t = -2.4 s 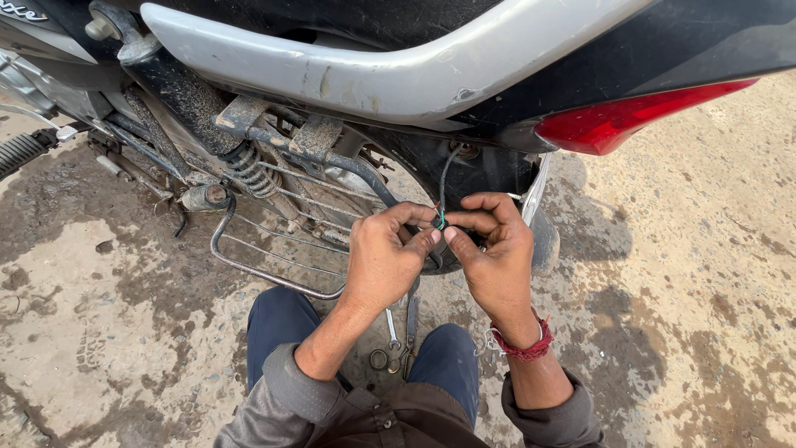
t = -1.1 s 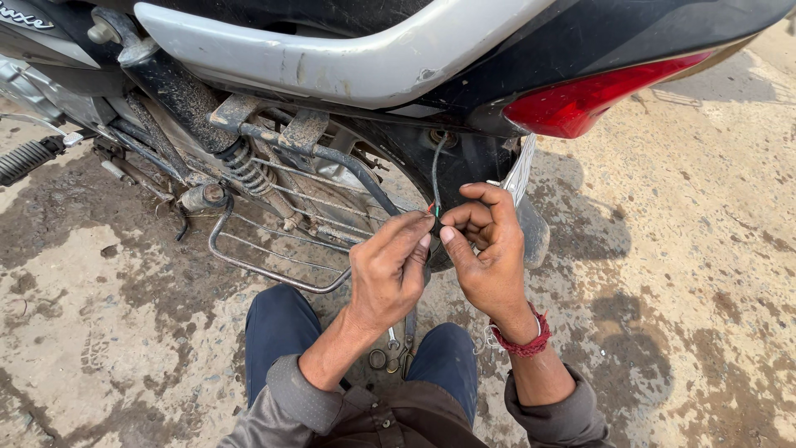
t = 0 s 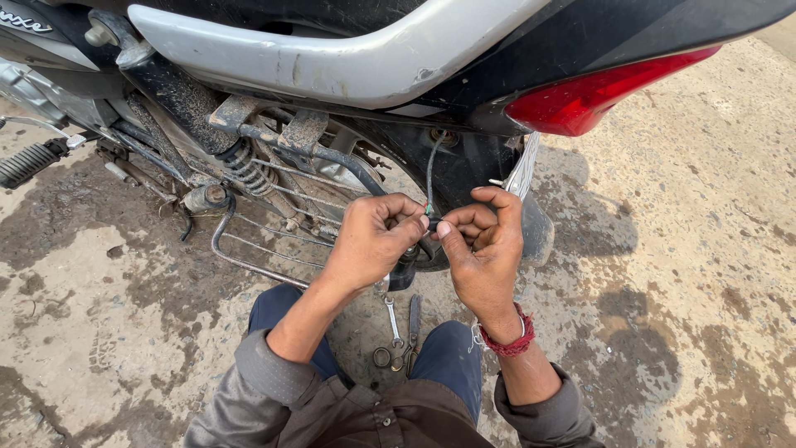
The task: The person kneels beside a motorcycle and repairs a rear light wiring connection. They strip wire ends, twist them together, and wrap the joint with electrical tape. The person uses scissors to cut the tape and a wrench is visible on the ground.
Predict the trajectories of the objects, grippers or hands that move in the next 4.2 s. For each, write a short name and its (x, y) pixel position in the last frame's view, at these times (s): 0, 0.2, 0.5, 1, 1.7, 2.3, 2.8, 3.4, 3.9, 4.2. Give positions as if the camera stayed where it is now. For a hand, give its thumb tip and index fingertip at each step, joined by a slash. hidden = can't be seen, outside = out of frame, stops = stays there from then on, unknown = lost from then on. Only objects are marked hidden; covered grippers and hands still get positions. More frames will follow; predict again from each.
strip of black tape: (433, 224) (434, 225) (433, 226) (401, 222) (424, 229) (423, 224) (423, 220) (419, 221) (413, 226) (407, 223)
left hand: (424, 221)/(425, 221) (424, 220)/(431, 224) (425, 224)/(428, 226) (429, 233)/(427, 225) (418, 211)/(418, 221) (424, 211)/(414, 205) (418, 203)/(418, 219) (410, 217)/(420, 219) (421, 242)/(418, 224) (411, 231)/(410, 216)
right hand: (443, 225)/(474, 192) (447, 225)/(477, 192) (440, 227)/(468, 188) (458, 231)/(481, 203) (421, 241)/(426, 234) (413, 237)/(414, 229) (410, 232)/(432, 218) (420, 230)/(423, 207) (431, 228)/(442, 219) (425, 230)/(441, 216)

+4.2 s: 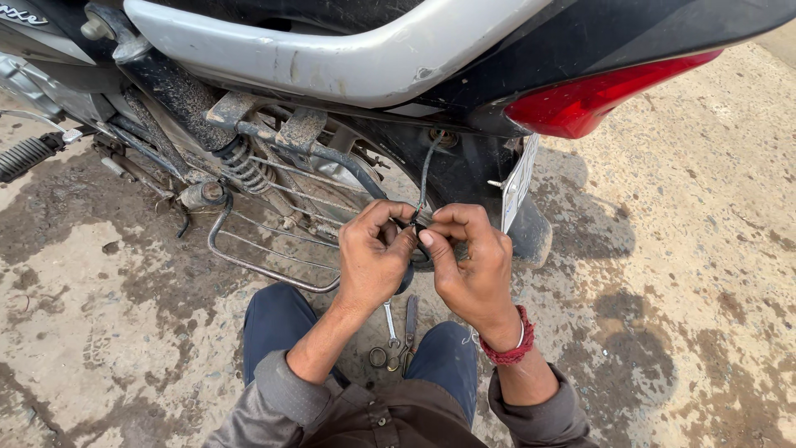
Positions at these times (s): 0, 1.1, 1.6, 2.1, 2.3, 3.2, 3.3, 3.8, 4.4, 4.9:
black turn signal lamp: (405, 276) (406, 280) (419, 288) (416, 284) (418, 286) (419, 277) (418, 275) (410, 285) (424, 283) (413, 280)
strip of black tape: (408, 224) (404, 206) (413, 220) (429, 214) (422, 212) (413, 213) (413, 211) (417, 214) (408, 211) (423, 213)
left hand: (412, 232)/(411, 217) (414, 214)/(417, 207) (414, 221)/(398, 211) (421, 218)/(425, 215) (420, 218)/(427, 217) (415, 216)/(411, 203) (413, 215)/(410, 204) (412, 199)/(410, 196) (417, 226)/(406, 218) (419, 210)/(425, 214)
right hand: (427, 232)/(442, 218) (421, 235)/(418, 223) (429, 231)/(423, 234) (417, 234)/(415, 236) (422, 233)/(418, 234) (425, 221)/(421, 216) (423, 221)/(419, 217) (419, 225)/(418, 229) (416, 227)/(416, 225) (423, 224)/(423, 225)

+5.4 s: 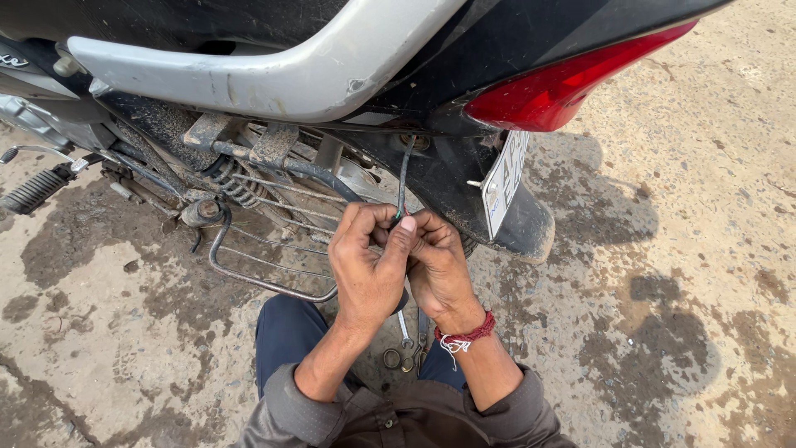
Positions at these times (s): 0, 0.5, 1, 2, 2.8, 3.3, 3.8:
black turn signal lamp: (402, 299) (393, 292) (404, 293) (392, 285) (403, 299) hidden hidden
left hand: (408, 221)/(398, 219) (389, 217)/(400, 223) (391, 230)/(386, 220) (399, 218)/(402, 229) (402, 216)/(399, 216) (344, 204)/(347, 221) unknown
right hand: (405, 230)/(406, 231) (402, 233)/(398, 234) (402, 232)/(400, 231) (401, 236)/(407, 232) (399, 228)/(402, 226) (403, 359)/(405, 352) (402, 372)/(403, 368)

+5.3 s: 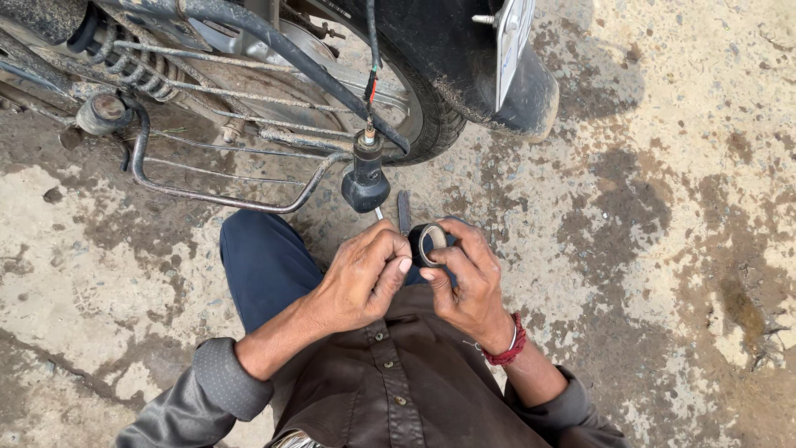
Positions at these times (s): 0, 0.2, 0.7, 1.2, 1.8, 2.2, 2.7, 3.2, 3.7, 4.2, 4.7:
black electrical tape roll: (428, 245) (425, 240) (450, 226) (447, 257) (422, 268) (433, 255) (393, 261) (379, 263) (359, 274) (340, 285) (340, 285)
black turn signal lamp: (366, 178) (366, 178) (366, 178) (366, 178) (366, 178) (366, 178) (366, 178) (366, 178) (366, 178) (366, 189) (384, 183)
grey sleeved wire lead: (374, 47) (374, 47) (374, 47) (374, 47) (374, 47) (374, 47) (374, 47) (374, 47) (374, 47) (361, 19) (377, 29)
strip of black tape: hidden hidden hidden hidden hidden hidden hidden (345, 207) (391, 221) (469, 170) (469, 124)
left hand: (410, 262)/(401, 259) (405, 266)/(399, 268) (387, 262)/(391, 270) (370, 284)/(368, 267) (421, 266)/(417, 243) (408, 267)/(411, 257) unknown
right hand: (417, 264)/(435, 255) (415, 261)/(436, 249) (414, 257)/(461, 235) (427, 273)/(464, 253) (415, 284)/(460, 256) (421, 284)/(445, 252) (547, 416)/(502, 417) (368, 267)/(381, 255) (395, 217)/(394, 220) (467, 193)/(475, 185) (423, 162)/(463, 126)

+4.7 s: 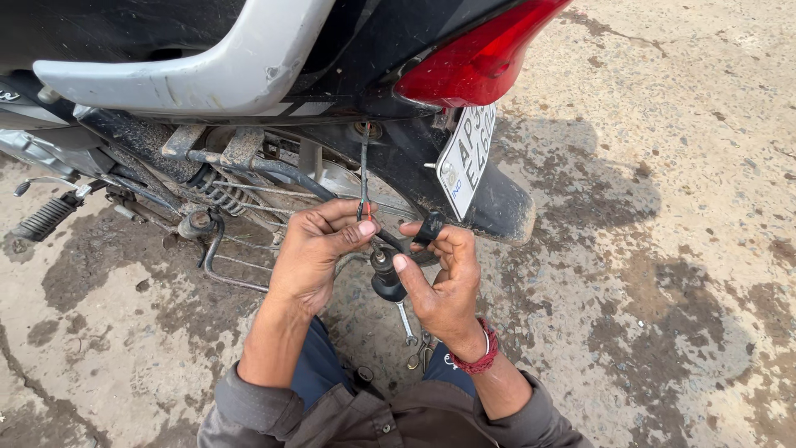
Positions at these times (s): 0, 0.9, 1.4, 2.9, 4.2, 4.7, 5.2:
black turn signal lamp: (388, 277) (378, 274) (366, 284) (371, 293) (390, 286) (387, 280) (378, 279)
strip of black tape: (429, 230) (383, 232) (363, 228) (359, 220) stops
left hand: (370, 225)/(372, 209) (366, 232)/(367, 207) (355, 238)/(361, 215) (352, 223)/(362, 211) (357, 226)/(345, 198) (349, 230)/(333, 203) (343, 225)/(340, 205)
right hand: (398, 259)/(425, 232) (386, 242)/(399, 241) (365, 234)/(387, 234) (363, 220)/(383, 231) (377, 222)/(371, 220) (367, 220)/(367, 226) (381, 212)/(367, 216)

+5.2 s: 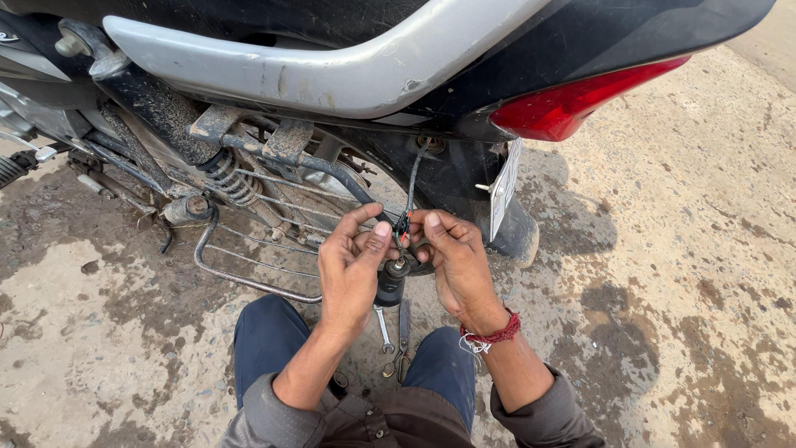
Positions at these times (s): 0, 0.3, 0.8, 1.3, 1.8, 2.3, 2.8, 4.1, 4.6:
black turn signal lamp: (391, 284) (404, 288) (385, 293) (422, 301) (425, 306) (422, 307) (420, 300) (414, 300) (420, 297)
grey sleeved wire lead: (412, 188) (416, 188) (421, 182) (420, 180) (420, 182) (415, 182) (411, 183) (424, 184) (433, 183)
strip of black tape: (402, 225) (406, 230) (407, 229) (407, 230) (407, 233) (399, 233) (398, 231) (435, 245) (443, 247)
left hand: (388, 230)/(382, 209) (394, 234)/(400, 229) (390, 222)/(390, 222) (393, 226)/(395, 230) (393, 231)/(396, 233) (384, 231)/(388, 236) (385, 235)/(385, 239) (425, 237)/(426, 232) (435, 237)/(436, 230)
right hand: (424, 221)/(408, 222) (418, 226)/(413, 231) (422, 239)/(415, 227) (419, 243)/(419, 229) (420, 235)/(417, 235) (415, 229)/(412, 236) (407, 228)/(405, 238) (424, 249)/(427, 237) (431, 248)/(437, 236)

